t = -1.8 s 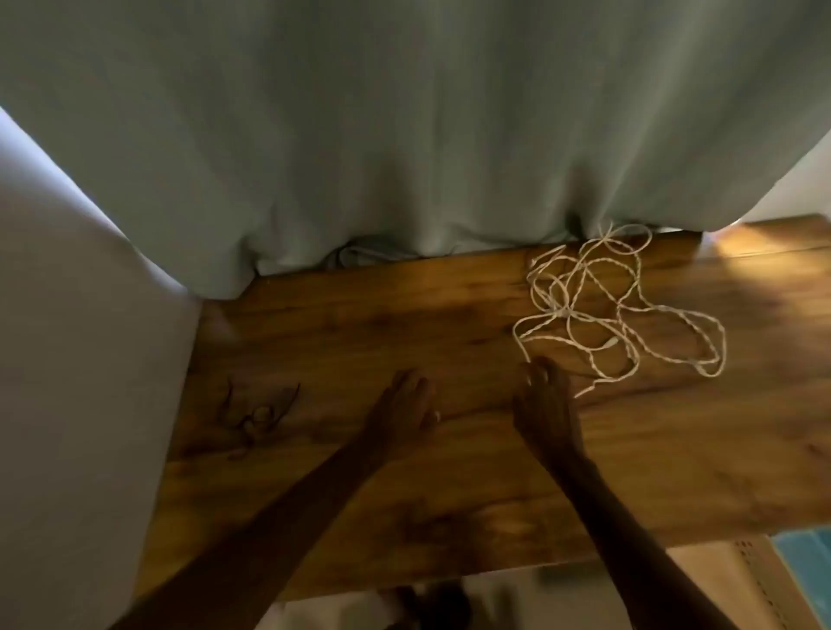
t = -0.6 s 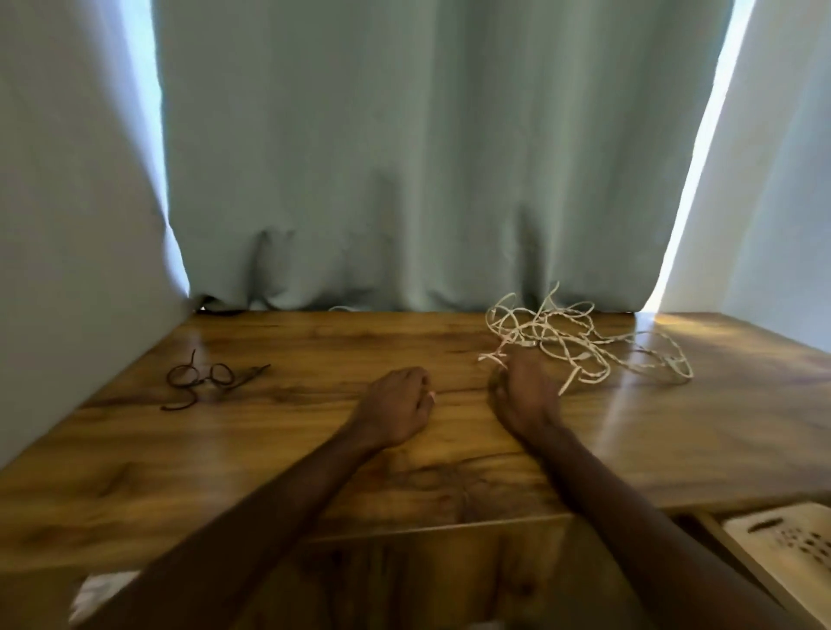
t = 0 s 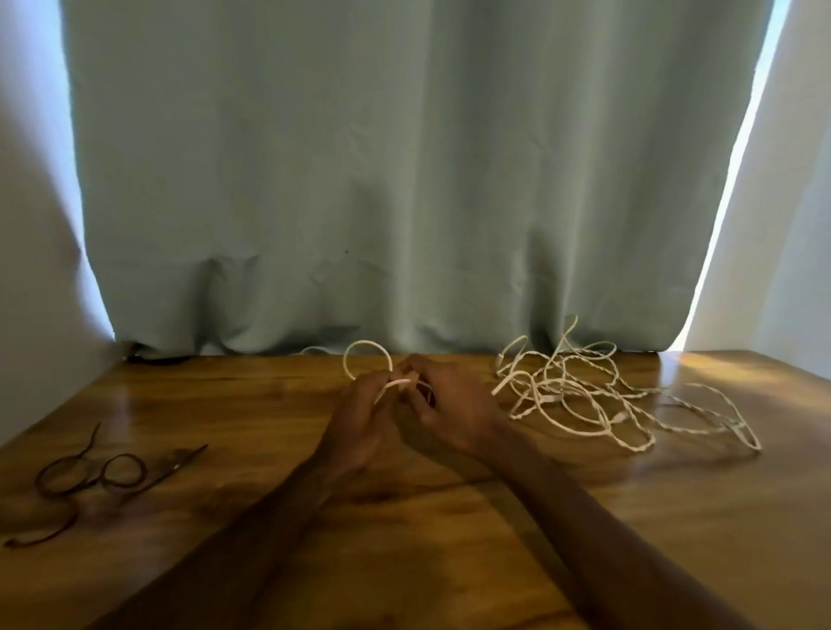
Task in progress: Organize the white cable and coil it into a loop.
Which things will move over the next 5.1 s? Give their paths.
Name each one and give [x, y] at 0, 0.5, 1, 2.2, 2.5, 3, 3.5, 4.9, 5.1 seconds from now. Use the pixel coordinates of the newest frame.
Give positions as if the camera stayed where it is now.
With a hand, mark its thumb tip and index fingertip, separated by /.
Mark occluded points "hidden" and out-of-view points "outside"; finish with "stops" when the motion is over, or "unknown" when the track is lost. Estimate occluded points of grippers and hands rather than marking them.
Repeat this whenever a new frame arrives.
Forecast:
smooth white cable: [405, 379] [425, 369] [483, 380] [449, 427] [397, 391] [367, 380] [377, 402] [426, 425] [429, 426]
twisted white cable: [617, 400] [617, 400] [617, 400] [617, 400] [617, 400] [617, 400] [627, 405] [633, 420] [633, 420]
left hand: [396, 382]/[410, 381] [367, 357]/[372, 370] [514, 384]/[500, 358] [499, 392]/[490, 400] [429, 333]/[440, 348] [378, 322]/[393, 333] [417, 347]/[427, 363] [448, 375]/[445, 390] [444, 374]/[448, 392]
right hand: [400, 386]/[397, 373] [493, 359]/[488, 378] [489, 390]/[482, 389] [493, 378]/[494, 370] [551, 355]/[543, 350] [584, 361]/[570, 348] [573, 330]/[570, 317] [477, 412]/[448, 398] [493, 379]/[488, 367]

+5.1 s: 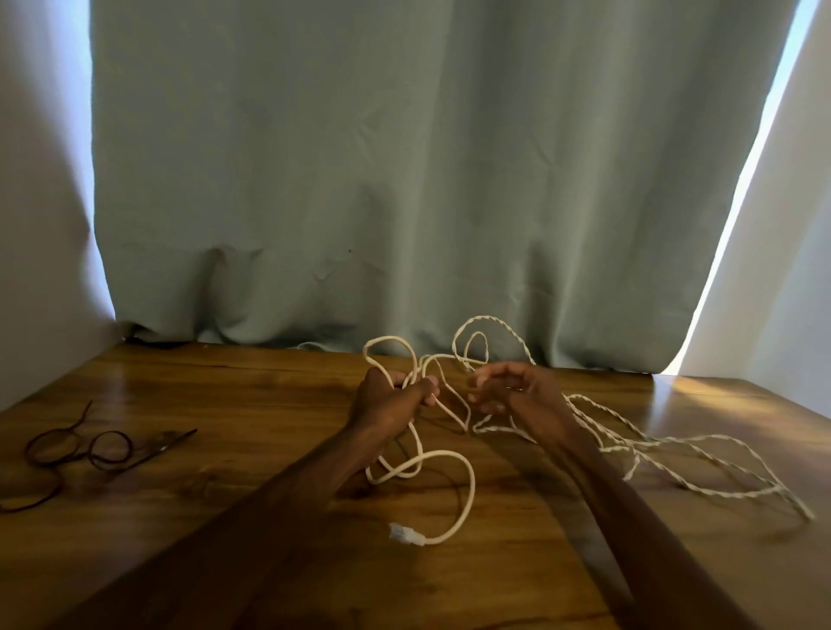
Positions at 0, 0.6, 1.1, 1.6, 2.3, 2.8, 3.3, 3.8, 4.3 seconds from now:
smooth white cable: [415, 429] [414, 425] [390, 418] [394, 416] [388, 421] [418, 396] [444, 405] [415, 388] [392, 396]
twisted white cable: [621, 439] [613, 438] [614, 432] [619, 434] [571, 413] stops
left hand: [434, 378]/[436, 396] [431, 362]/[429, 377] [400, 354]/[400, 367] [419, 361]/[406, 363] [407, 345]/[402, 383] [376, 327]/[364, 407] [468, 402]/[429, 417] [385, 307]/[392, 322] [368, 363]/[390, 351]
right hand: [482, 387]/[478, 375] [477, 394]/[467, 392] [548, 376]/[540, 379] [477, 394]/[476, 400] [422, 410]/[418, 451] [463, 377]/[450, 373] [452, 392]/[434, 365] [405, 332]/[393, 358] [349, 423]/[344, 464]

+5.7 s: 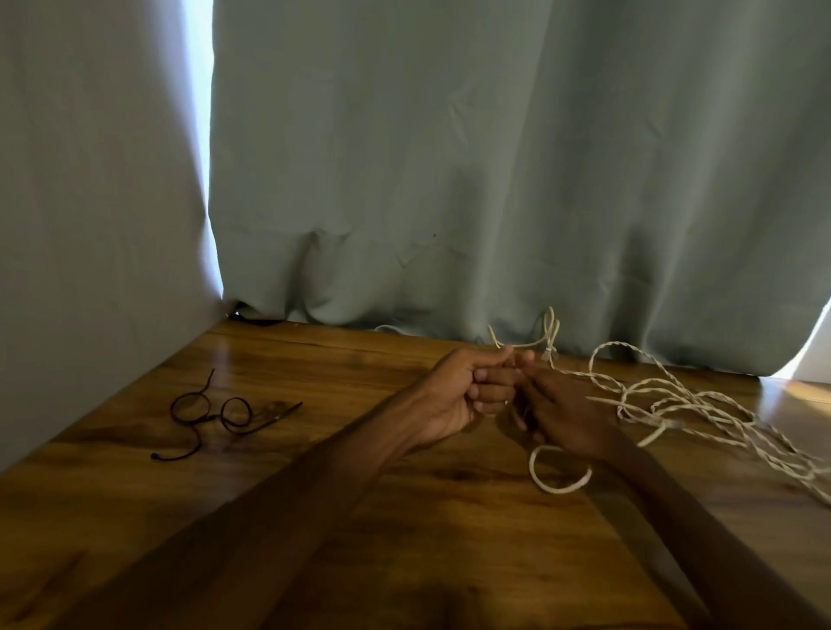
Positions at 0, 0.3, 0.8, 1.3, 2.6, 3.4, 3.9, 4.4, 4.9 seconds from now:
smooth white cable: [539, 429] [514, 404] [497, 398] [494, 370] [484, 364] [490, 374] [520, 377] [458, 386] [455, 394]
left hand: [511, 351]/[533, 364] [496, 362]/[524, 354] [462, 356]/[444, 322] [488, 358]/[498, 370] [483, 334]/[510, 329] [484, 383]/[500, 395] [523, 340]/[498, 364] [457, 331]/[477, 335] [464, 361]/[467, 377]
right hand: [516, 373]/[509, 404] [476, 424]/[469, 434] [472, 415]/[469, 432] [524, 362]/[504, 373] [488, 410]/[480, 433] [523, 362]/[512, 380] [529, 351]/[503, 354] [461, 412]/[456, 446] [489, 389]/[493, 415]

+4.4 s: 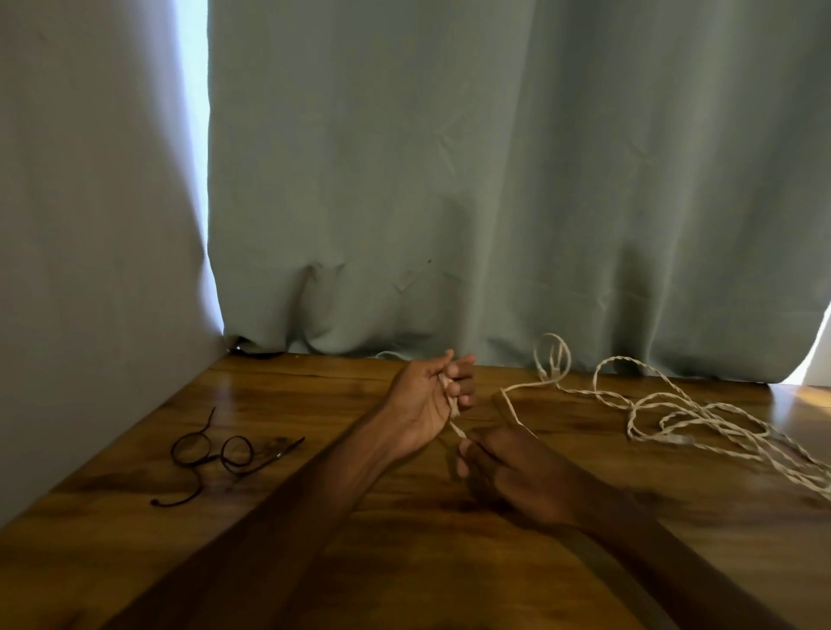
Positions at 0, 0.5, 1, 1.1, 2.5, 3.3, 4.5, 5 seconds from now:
smooth white cable: [458, 413] [456, 421] [517, 426] [508, 421] [430, 415] [496, 407] [492, 396] [500, 406]
left hand: [455, 357]/[475, 360] [463, 386]/[468, 402] [523, 381]/[509, 417] [513, 382]/[503, 410] [428, 365]/[433, 369] [502, 372]/[493, 402] [469, 364]/[468, 388] [499, 367]/[489, 389]
right hand: [462, 440]/[459, 476] [489, 416]/[495, 443] [525, 379]/[512, 393] [513, 402]/[506, 423] [467, 431]/[469, 466] [518, 380]/[505, 416] [496, 419]/[499, 364] [514, 396]/[506, 422]

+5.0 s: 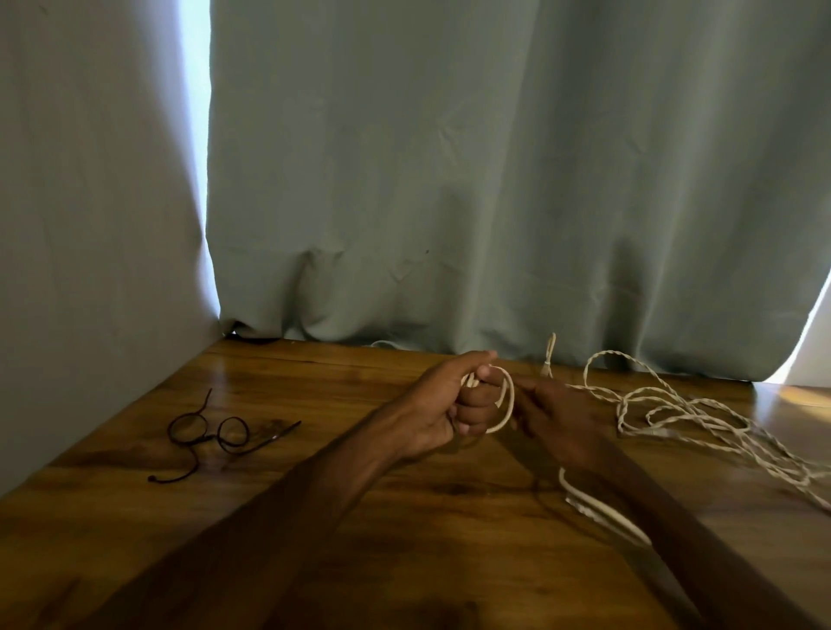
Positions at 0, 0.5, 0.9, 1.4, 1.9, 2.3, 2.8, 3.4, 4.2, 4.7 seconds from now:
smooth white cable: [493, 394] [420, 392] [452, 397] [491, 414] [515, 410] [518, 453] [516, 436] [506, 438] [510, 422] [470, 381]
left hand: [494, 355]/[483, 377] [409, 320]/[421, 340] [454, 353]/[456, 385] [505, 356]/[508, 415] [509, 342]/[528, 419] [511, 344]/[524, 414] [511, 358]/[519, 418] [501, 383]/[518, 423] [513, 374]/[511, 402] [456, 344]/[466, 358]
right hand: [507, 385]/[499, 410] [444, 430]/[440, 463] [480, 380]/[472, 407] [508, 368]/[499, 376] [523, 352]/[501, 388] [525, 353]/[509, 397] [527, 362]/[516, 401] [525, 368]/[512, 410] [526, 359]/[513, 403] [480, 438]/[467, 434]

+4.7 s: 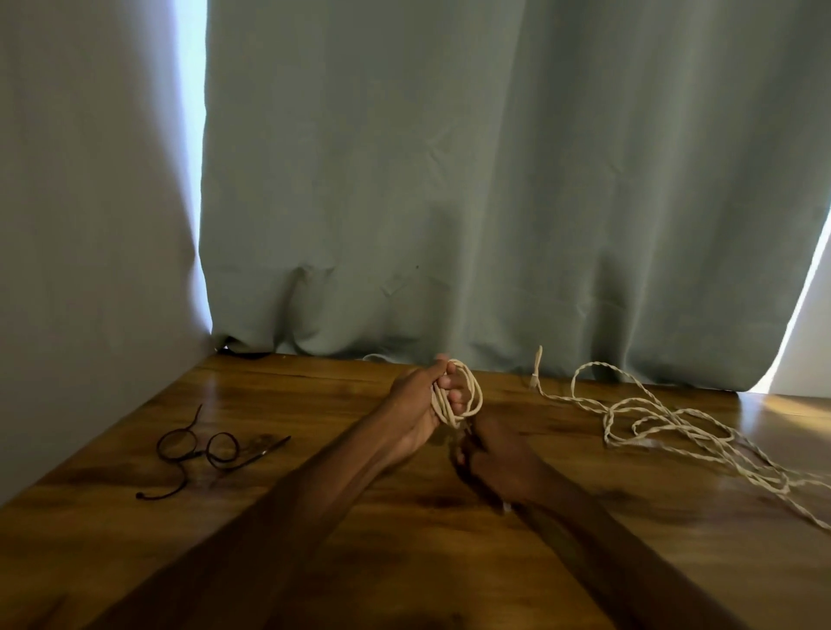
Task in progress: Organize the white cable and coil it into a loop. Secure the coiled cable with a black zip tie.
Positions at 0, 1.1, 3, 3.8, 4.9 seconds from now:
smooth white cable: [457, 394] [470, 440] [461, 411] [260, 325] [255, 341]
left hand: [443, 357]/[452, 371] [463, 371]/[481, 416] [467, 369]/[462, 392] [247, 297]/[244, 311] [245, 311]/[242, 331]
right hand: [467, 450]/[454, 446] [466, 406]/[466, 405] [498, 374]/[471, 376] [252, 452]/[241, 445] [179, 490]/[171, 493]

